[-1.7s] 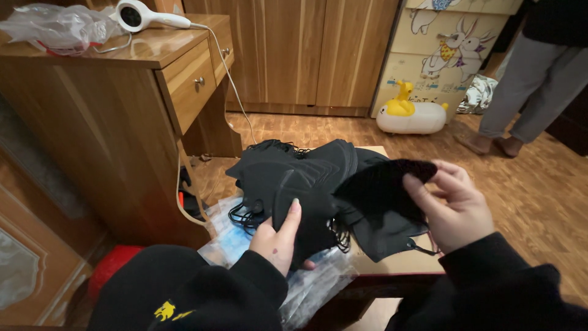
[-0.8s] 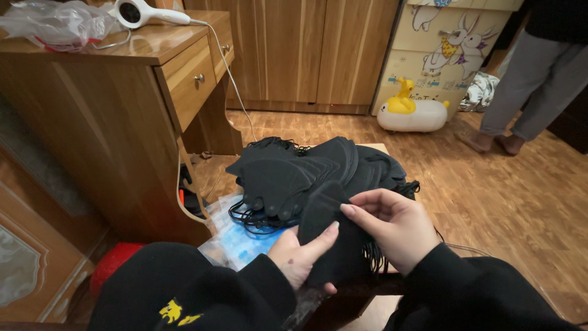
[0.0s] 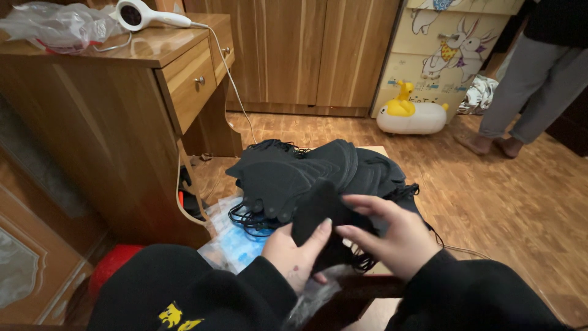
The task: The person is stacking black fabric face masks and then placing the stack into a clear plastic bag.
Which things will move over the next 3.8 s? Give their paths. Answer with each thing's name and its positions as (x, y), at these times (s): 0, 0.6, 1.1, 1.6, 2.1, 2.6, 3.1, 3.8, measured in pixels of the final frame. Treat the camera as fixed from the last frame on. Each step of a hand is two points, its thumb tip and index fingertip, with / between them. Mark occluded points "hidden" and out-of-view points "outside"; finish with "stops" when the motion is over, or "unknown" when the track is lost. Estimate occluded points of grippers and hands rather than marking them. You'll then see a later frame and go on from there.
stack of black face masks: (326, 225) (302, 209) (304, 210) (307, 214) (306, 214) (315, 231) (327, 237) (328, 239)
black fabric face mask: (407, 210) (386, 226) (384, 238) (380, 253) (380, 249) (355, 207) (331, 232) hidden
left hand: (328, 222)/(325, 238) (300, 201)/(299, 220) (303, 204)/(300, 221) (309, 206)/(304, 216) (307, 205)/(304, 219) (297, 193)/(304, 215) (296, 195)/(336, 226) (335, 225)/(336, 237)
right hand: (344, 231)/(346, 204) (370, 257)/(380, 229) (367, 266)/(385, 250) (375, 251)/(389, 229) (382, 243)/(399, 239) (384, 192)/(381, 186) (345, 215)/(349, 213) (342, 219)/(340, 206)

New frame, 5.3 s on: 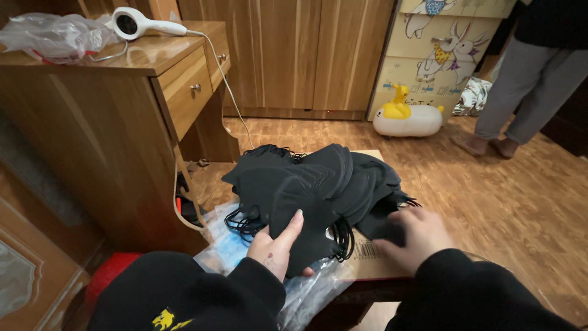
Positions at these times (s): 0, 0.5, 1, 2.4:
stack of black face masks: (303, 225) (304, 225) (303, 226) (325, 240)
black fabric face mask: (384, 223) (383, 235) (382, 239) (329, 236)
left hand: (301, 210)/(299, 222) (302, 212)/(303, 219) (301, 212)/(305, 220) (320, 214)/(332, 241)
right hand: (377, 243)/(393, 220) (369, 255)/(384, 228) (368, 256)/(394, 234) (339, 213)/(344, 216)

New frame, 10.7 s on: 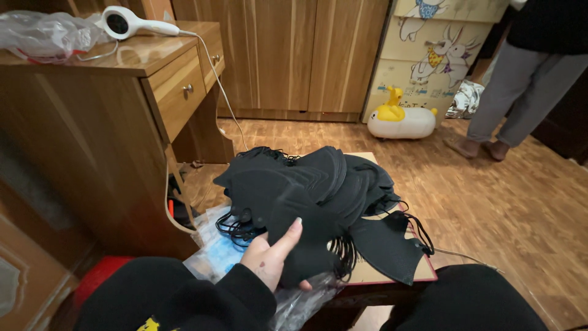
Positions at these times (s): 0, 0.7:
stack of black face masks: (305, 239) (365, 229)
left hand: (301, 221)/(310, 234) (326, 256)/(307, 238)

